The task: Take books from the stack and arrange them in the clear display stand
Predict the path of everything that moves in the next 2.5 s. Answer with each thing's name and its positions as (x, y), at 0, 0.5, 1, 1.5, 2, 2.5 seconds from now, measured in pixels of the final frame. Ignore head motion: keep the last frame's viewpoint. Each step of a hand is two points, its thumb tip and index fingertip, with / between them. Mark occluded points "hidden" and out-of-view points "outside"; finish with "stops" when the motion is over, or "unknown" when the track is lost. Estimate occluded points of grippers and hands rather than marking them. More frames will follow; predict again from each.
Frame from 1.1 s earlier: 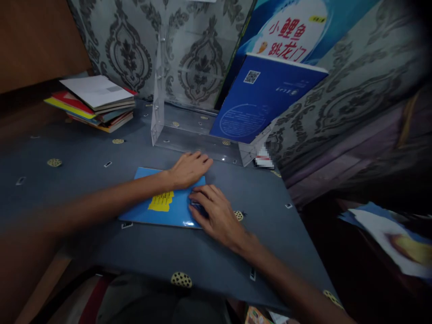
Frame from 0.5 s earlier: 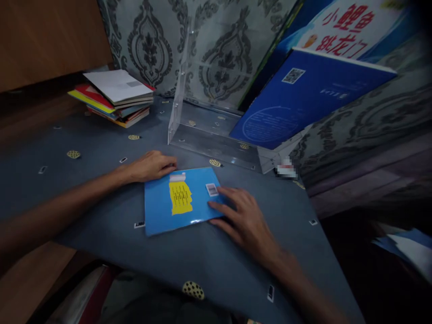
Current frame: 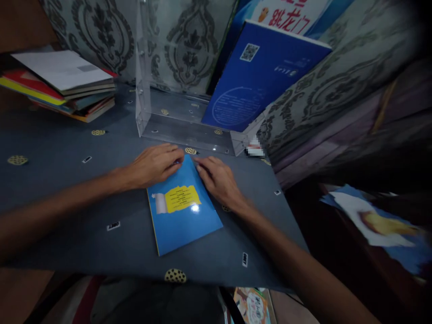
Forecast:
light blue book with yellow patch: (182, 202) (179, 203) (176, 188) (181, 189) (179, 190) (164, 193)
left hand: (180, 165)/(179, 165) (185, 167)/(190, 164) (173, 159)/(171, 155) (171, 160)/(172, 156) (170, 159)/(171, 153) (157, 171)/(154, 166)
right hand: (198, 167)/(189, 160) (216, 220)/(208, 204) (220, 204)/(212, 193) (199, 250)/(188, 232) (218, 205)/(209, 192) (191, 247)/(180, 231)

